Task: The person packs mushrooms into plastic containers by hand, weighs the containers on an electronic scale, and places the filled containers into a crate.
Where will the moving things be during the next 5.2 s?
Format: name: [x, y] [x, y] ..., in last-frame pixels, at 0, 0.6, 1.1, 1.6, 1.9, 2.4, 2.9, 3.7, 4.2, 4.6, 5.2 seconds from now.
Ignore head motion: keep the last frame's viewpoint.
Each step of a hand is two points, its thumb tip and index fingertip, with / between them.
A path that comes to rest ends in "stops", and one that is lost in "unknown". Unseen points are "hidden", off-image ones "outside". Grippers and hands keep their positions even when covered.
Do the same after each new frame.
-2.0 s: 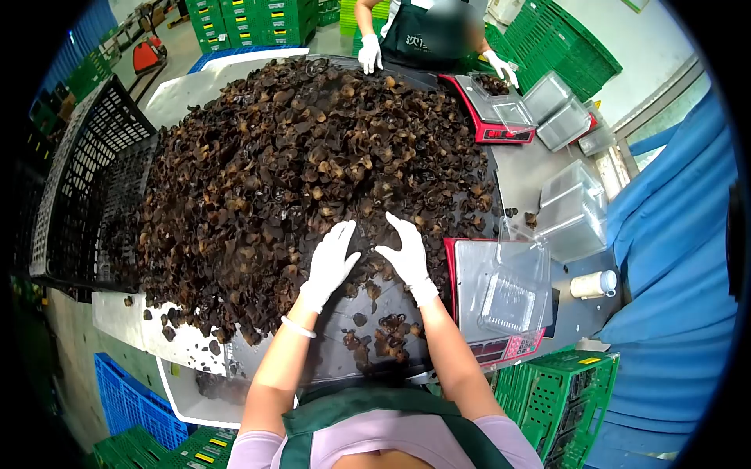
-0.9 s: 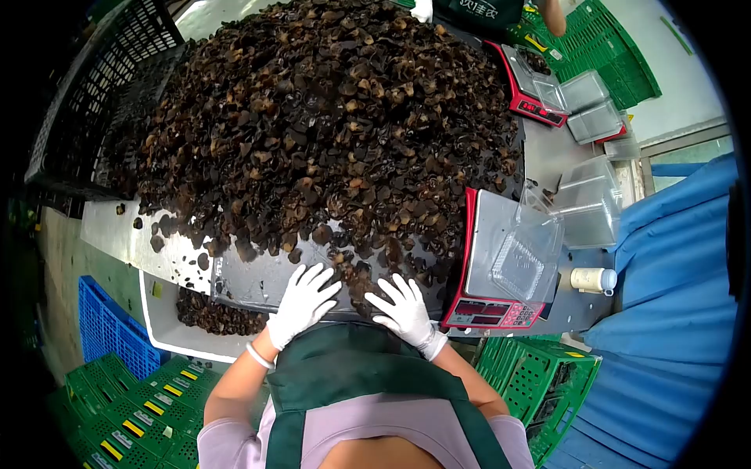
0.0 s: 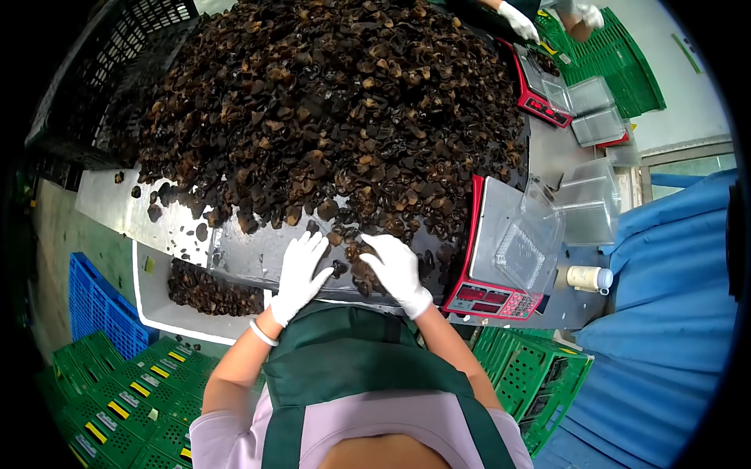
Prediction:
handful of dark mushrooms: hidden hidden hidden hidden hidden hidden hidden [371, 225] [464, 217] [523, 226] [529, 231]
handful of dark mushrooms: hidden hidden hidden hidden hidden hidden hidden [419, 243] [506, 246] [560, 250] [550, 253]
left hand: [327, 270]/[323, 240] [326, 269]/[324, 242] [315, 261]/[309, 232] [320, 262]/[309, 234] [363, 298]/[363, 252] [366, 302]/[377, 259] [357, 286]/[372, 265] [375, 213]/[385, 206] [453, 186]/[484, 195] [519, 193]/[538, 208] [539, 216]/[541, 219]
right hand: [368, 258]/[368, 244] [377, 270]/[378, 264] [384, 274]/[387, 268] [356, 284]/[373, 241] [379, 293]/[413, 248] [381, 286]/[384, 258] [381, 280]/[376, 261] [440, 232]/[421, 219] [530, 237]/[520, 221] [580, 248]/[571, 231] [568, 247]/[558, 233]

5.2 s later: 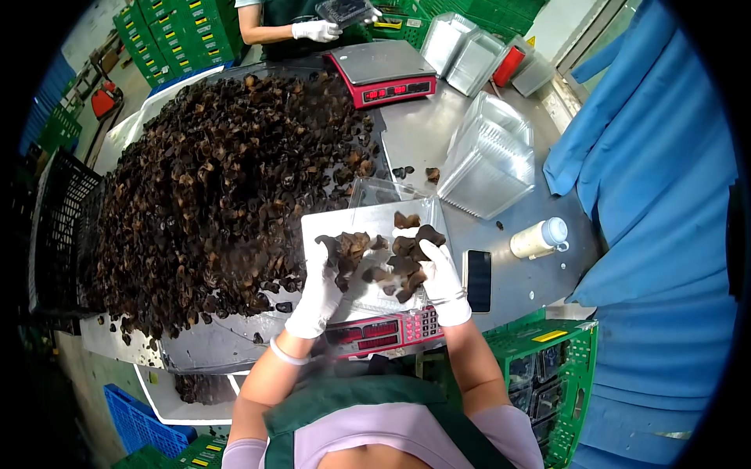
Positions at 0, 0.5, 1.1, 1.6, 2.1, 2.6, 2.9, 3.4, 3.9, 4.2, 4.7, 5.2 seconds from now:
handful of dark mushrooms: [347, 253] [362, 283] [362, 283] hidden hidden hidden hidden hidden hidden hidden hidden hidden
handful of dark mushrooms: [410, 258] [397, 288] [397, 288] hidden hidden hidden hidden hidden hidden hidden hidden hidden
dark mushroom piece: hidden hidden hidden hidden hidden [294, 365] [198, 386] hidden hidden hidden hidden hidden
dark mushroom piece: hidden hidden hidden hidden hidden hidden hidden hidden hidden [205, 327] [160, 365] hidden
left hand: [321, 241]/[354, 233] [350, 247]/[358, 231] [339, 287]/[340, 270] [338, 280]/[338, 266] [313, 297]/[312, 292] [269, 355]/[293, 348] [197, 377]/[204, 374] [201, 337]/[193, 326] [219, 311]/[212, 307] [203, 330]/[196, 324] [167, 366]/[152, 356] [242, 342]/[222, 312]
right hand: [423, 241]/[406, 230] [409, 261]/[400, 247] [429, 217]/[428, 209] [395, 233]/[389, 219] [401, 276]/[401, 264] [305, 371]/[297, 348] [259, 343]/[254, 321] [240, 322]/[225, 303] [252, 322]/[242, 298] [243, 306]/[223, 284] [242, 311]/[232, 292] [265, 324]/[263, 299]

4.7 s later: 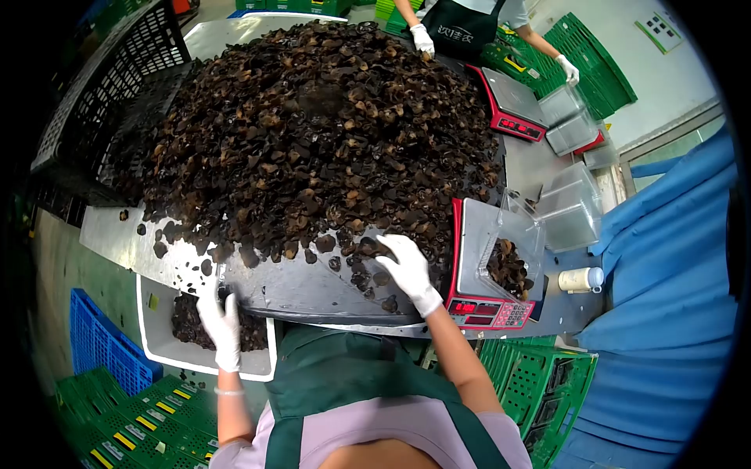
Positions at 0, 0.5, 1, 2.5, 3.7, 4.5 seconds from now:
handful of dark mushrooms: hidden hidden hidden hidden [488, 276] [530, 264]
left hand: [231, 299]/[217, 282] [354, 293]/[348, 255] [355, 293]/[358, 269] [362, 297]/[373, 277] [420, 234]/[441, 227] [538, 263]/[541, 252]
right hand: [380, 261]/[381, 238] [398, 280]/[404, 255] [375, 299]/[380, 275] [380, 317]/[382, 280] [512, 263]/[490, 251] [545, 263]/[532, 248]

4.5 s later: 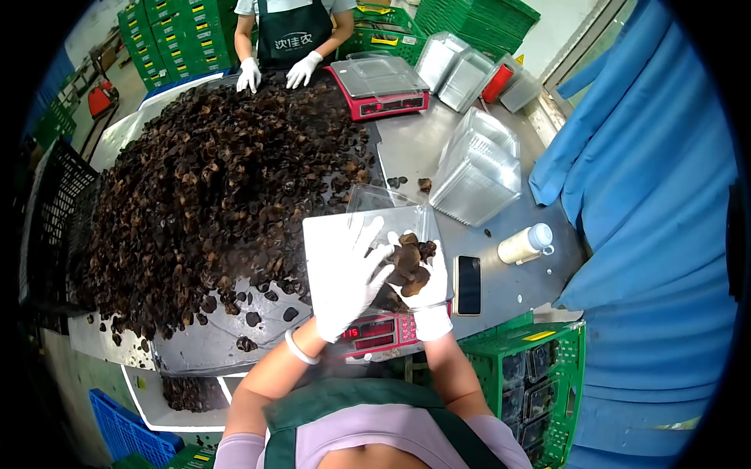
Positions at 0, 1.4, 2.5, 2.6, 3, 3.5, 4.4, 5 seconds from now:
clear plastic clamshell container: [388, 239] [388, 239] [388, 239] [388, 239] [388, 239] [388, 239] [388, 239] [378, 276]
left hand: [386, 268]/[384, 253] [320, 291]/[317, 283] [169, 368]/[155, 360] [190, 334]/[178, 319] [224, 297]/[216, 281] [238, 348]/[231, 342] [326, 292]/[321, 264] [319, 286]/[327, 288]
right hand: [432, 254]/[407, 242] [334, 291]/[330, 272] [397, 295]/[402, 258] [382, 307]/[383, 268] [427, 285]/[429, 266] [451, 274]/[449, 262] [458, 287]/[462, 273] [413, 293]/[427, 271]

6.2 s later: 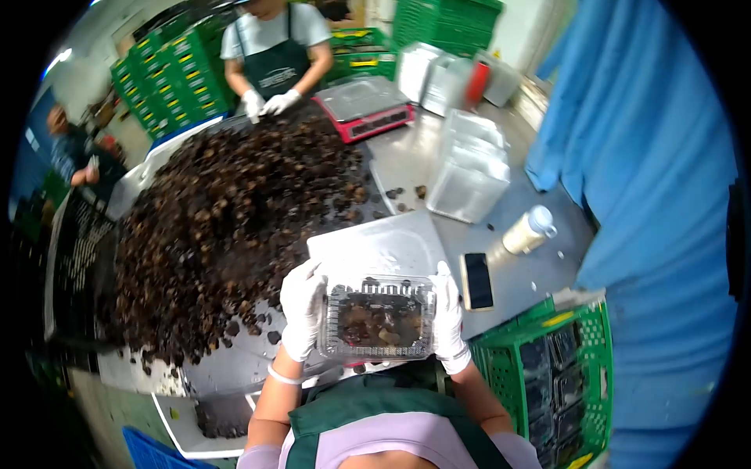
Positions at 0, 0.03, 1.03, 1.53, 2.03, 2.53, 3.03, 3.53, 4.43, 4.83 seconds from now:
clear plastic clamshell container: hidden hidden hidden [463, 175] [466, 166] [465, 170] [449, 187] [373, 267] [392, 269] [392, 269]
left hand: [323, 284]/[324, 276] [329, 285]/[331, 277] [396, 331]/[397, 307] [271, 343]/[264, 333] [242, 364]/[225, 362] [239, 364]/[219, 358] unknown
right hand: [430, 297]/[433, 272] [434, 299]/[436, 275] [570, 326]/[584, 319] [491, 205]/[503, 181] [484, 180]/[487, 174] [488, 171]/[493, 170] [444, 234]/[445, 230] [365, 324]/[362, 293] [244, 220]/[249, 200] [208, 188]/[218, 154]

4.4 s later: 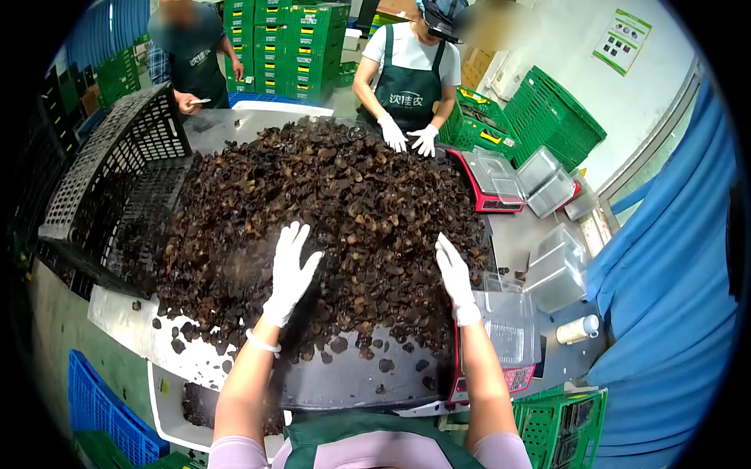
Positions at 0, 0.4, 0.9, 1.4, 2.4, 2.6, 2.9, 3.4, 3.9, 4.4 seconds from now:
left hand: [315, 254]/[304, 227] [338, 199]/[322, 183] [363, 252]/[359, 225] [366, 342]/[371, 325] [332, 394]/[335, 380] [317, 394]/[316, 382] [276, 390]/[273, 379] [310, 391]/[306, 381] [322, 388]/[321, 369] [309, 392]/[306, 375]
right hand: [435, 255]/[440, 238] [377, 195]/[398, 168] [368, 258]/[380, 220] [386, 346]/[398, 308] [385, 360]/[395, 353] [397, 360]/[401, 357] [381, 386]/[383, 375] [334, 378]/[327, 357] [365, 397]/[362, 376] [340, 405]/[337, 374]

